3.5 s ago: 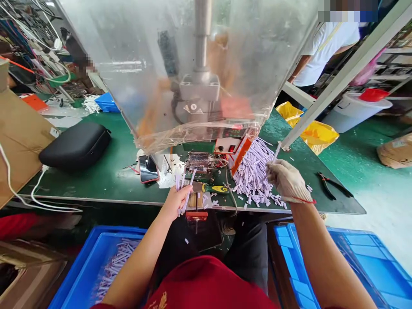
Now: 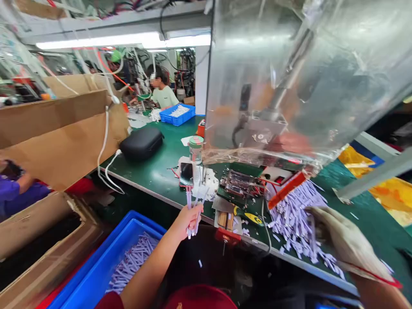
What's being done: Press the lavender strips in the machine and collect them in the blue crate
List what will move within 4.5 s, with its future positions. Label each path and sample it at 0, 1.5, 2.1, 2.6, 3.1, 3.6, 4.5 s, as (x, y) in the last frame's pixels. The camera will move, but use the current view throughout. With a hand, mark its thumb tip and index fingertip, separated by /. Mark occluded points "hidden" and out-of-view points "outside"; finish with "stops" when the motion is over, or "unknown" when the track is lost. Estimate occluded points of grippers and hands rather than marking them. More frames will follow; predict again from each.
bunch of lavender strips: (191, 213) (198, 211) (219, 214) (214, 205) (212, 201) (192, 207) (210, 212)
lavender strip: hidden (230, 208) (230, 207) (230, 207) (223, 203) (201, 206) hidden
lavender strip: hidden hidden hidden hidden (295, 227) (232, 206) (234, 205)
left hand: (203, 204)/(200, 212) (215, 216)/(209, 219) (226, 222)/(219, 224) (228, 204)/(224, 203) (226, 203)/(221, 210) (205, 204)/(199, 213) (220, 218)/(212, 223)

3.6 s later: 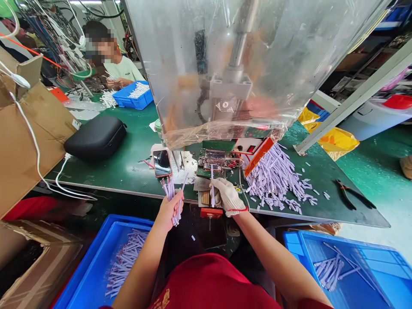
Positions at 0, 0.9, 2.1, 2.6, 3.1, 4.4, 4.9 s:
bunch of lavender strips: (171, 197) (191, 197) (195, 186) (180, 194) (172, 202) (204, 182) (183, 190)
lavender strip: (212, 185) (212, 185) (206, 185) (191, 195) (183, 199) hidden hidden
lavender strip: hidden hidden (284, 147) (220, 193) (211, 184) (212, 185) (192, 186)
left hand: (184, 191)/(181, 200) (201, 200)/(195, 207) (209, 185)/(204, 192) (193, 190)/(190, 199) (185, 194)/(183, 203) (217, 182)/(214, 184) (195, 184)/(197, 191)
right hand: (211, 180)/(212, 187) (211, 179)/(213, 187) (284, 154)/(283, 152) (220, 182)/(222, 192) (211, 175)/(213, 182) unknown

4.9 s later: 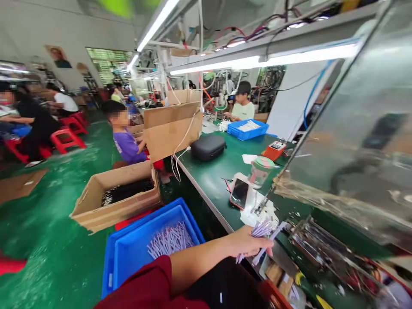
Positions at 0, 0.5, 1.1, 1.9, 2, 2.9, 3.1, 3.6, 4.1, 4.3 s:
bunch of lavender strips: (255, 237) (241, 239) (238, 236) (249, 243) (260, 248) (280, 249) (281, 248) (255, 236) (241, 237) (241, 237)
lavender strip: (269, 243) (248, 249) (250, 245) hidden hidden hidden hidden hidden hidden hidden
lavender strip: hidden (321, 308) (291, 269) (293, 268) (294, 267) (295, 269) (293, 268) (266, 254) (253, 249) (253, 250)
lavender strip: hidden hidden hidden hidden hidden hidden hidden outside (297, 272) (298, 270)
left hand: (275, 244)/(271, 254) (261, 245)/(258, 253) (256, 244)/(252, 250) (269, 263)/(262, 259) (277, 272)/(266, 266) (309, 271)/(294, 261) (310, 268)/(291, 266) (274, 252)/(264, 256) (259, 246)/(252, 251) (259, 246)/(251, 252)

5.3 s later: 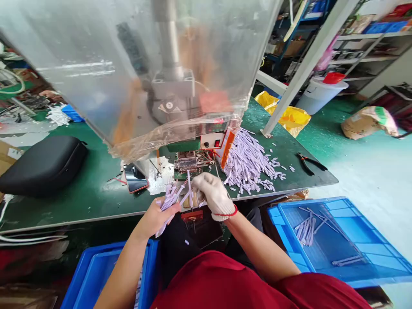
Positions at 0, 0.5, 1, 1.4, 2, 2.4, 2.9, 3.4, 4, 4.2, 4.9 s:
bunch of lavender strips: (169, 204) (174, 194) (172, 192) (153, 203) (149, 212) (148, 213) (148, 213) (149, 214) (159, 205) (170, 203) (182, 185)
lavender strip: (190, 189) (190, 189) (184, 188) (165, 197) (163, 204) (162, 204) (162, 205) (163, 205) hidden hidden hidden
lavender strip: hidden hidden hidden (229, 185) (191, 188) (192, 184) (191, 187) (190, 185) (187, 188) (189, 187) (191, 189)
left hand: (180, 206)/(175, 212) (188, 187)/(186, 187) (186, 187)/(178, 201) (167, 192)/(168, 198) (163, 202)/(165, 208) (162, 203)/(164, 208) (162, 202)/(165, 208) (163, 203)/(166, 212) (173, 203)/(172, 205) (179, 206)/(177, 213) (193, 185)/(190, 186)
right hand: (200, 172)/(202, 181) (234, 145)/(235, 146) (244, 146)/(241, 144) (232, 183)/(233, 195) (190, 181)/(190, 191) (190, 179)/(191, 186) (189, 181)/(194, 188) (189, 179)/(193, 186) (183, 183)/(185, 185) (185, 187)/(189, 194) (236, 157)/(236, 154)

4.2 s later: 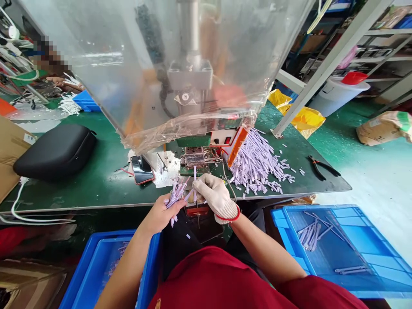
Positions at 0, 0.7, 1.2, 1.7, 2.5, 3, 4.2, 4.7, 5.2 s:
bunch of lavender strips: (175, 197) (187, 180) (165, 191) (155, 200) (166, 199) (161, 197) (160, 201) stops
lavender strip: (195, 183) (196, 185) (175, 194) (166, 198) hidden hidden hidden hidden hidden
lavender strip: hidden hidden (253, 182) (196, 184) (194, 184) (196, 184) (171, 196) stops
lavender strip: hidden hidden hidden hidden hidden hidden (232, 184) (197, 184) (197, 182)
left hand: (185, 201)/(181, 208) (198, 181)/(195, 182) (177, 186)/(177, 195) (167, 194)/(169, 202) (178, 196)/(174, 207) (174, 193)/(166, 210) (174, 193)/(175, 200) stops
right hand: (191, 182)/(195, 190) (243, 155)/(243, 153) (247, 170)/(248, 180) (192, 176)/(192, 186) (194, 173)/(196, 178) (254, 159)/(249, 161) (228, 186)/(228, 187) (192, 174)/(194, 192) (191, 170)/(192, 186)

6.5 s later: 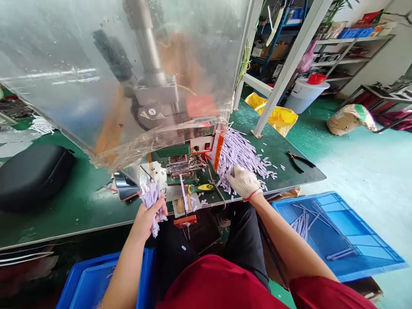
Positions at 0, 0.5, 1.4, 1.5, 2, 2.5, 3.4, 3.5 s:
bunch of lavender strips: (152, 204) (169, 198) (146, 212) (148, 212) (151, 219) (177, 192) (148, 213) (148, 213)
lavender strip: (183, 192) (178, 194) (159, 205) (161, 204) hidden hidden hidden hidden
lavender strip: hidden (228, 201) (183, 193) (182, 193) (181, 192) (183, 194) (157, 208) (157, 208)
left hand: (165, 198)/(164, 200) (179, 191)/(180, 198) (159, 207)/(160, 216) (161, 207)/(162, 215) (166, 215)/(162, 227) (184, 192)/(183, 195) (159, 205)/(163, 212) (159, 206)/(163, 212)
right hand: (230, 173)/(234, 173) (221, 183)/(222, 191) (178, 180)/(184, 187) (180, 178)/(187, 186) (226, 158)/(225, 165) (237, 159)/(238, 161) (181, 183)/(183, 190) (181, 183)/(184, 189)

